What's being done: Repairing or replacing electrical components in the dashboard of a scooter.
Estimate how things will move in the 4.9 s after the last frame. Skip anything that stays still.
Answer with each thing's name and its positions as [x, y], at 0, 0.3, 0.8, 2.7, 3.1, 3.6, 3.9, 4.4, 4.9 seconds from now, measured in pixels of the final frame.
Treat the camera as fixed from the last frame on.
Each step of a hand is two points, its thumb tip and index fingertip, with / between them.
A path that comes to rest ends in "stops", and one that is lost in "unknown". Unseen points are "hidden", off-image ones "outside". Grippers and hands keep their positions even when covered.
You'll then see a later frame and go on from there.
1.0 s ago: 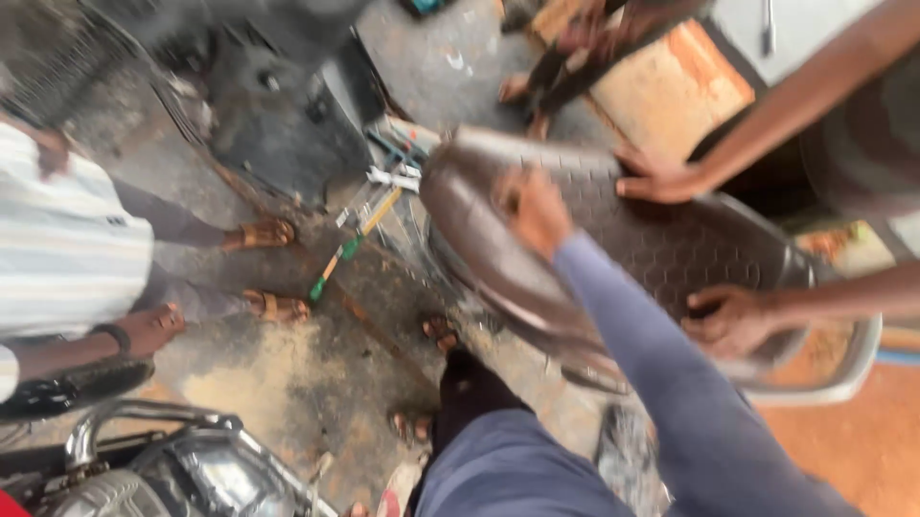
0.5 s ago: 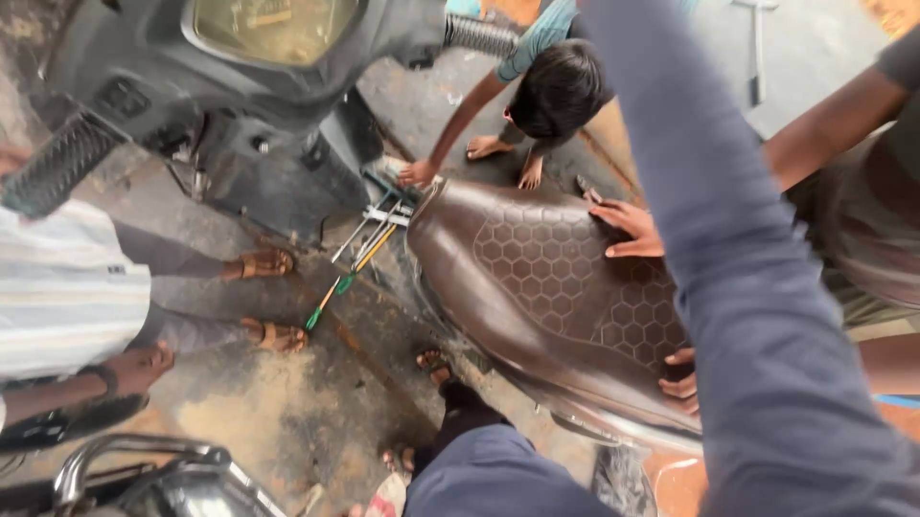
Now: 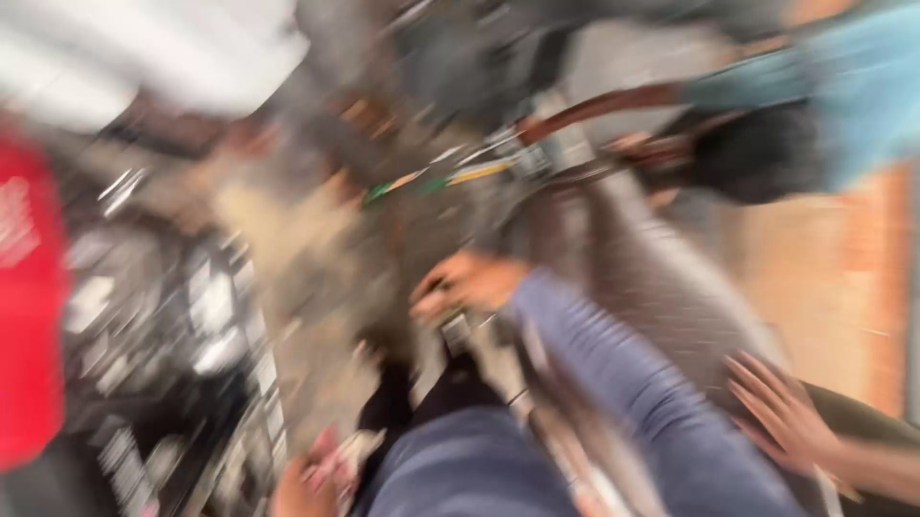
red and white cloth rag: [331, 462] hidden hidden [433, 470] [416, 441] [465, 500] outside outside outside
small green-handled screwdriver: hidden hidden hidden [389, 445] [367, 394] [316, 325] hidden hidden hidden
left hand: [332, 504]/[324, 473] outside/[350, 495] outside [405, 454]/[408, 448] [394, 407]/[402, 401] [428, 458]/[447, 461] outside outside outside
right hand: [423, 294]/[414, 284] [474, 129]/[470, 119] [516, 376]/[514, 366] [276, 22]/[263, 43] [386, 170]/[372, 182] [341, 329]/[351, 340] [319, 347]/[332, 340] outside outside

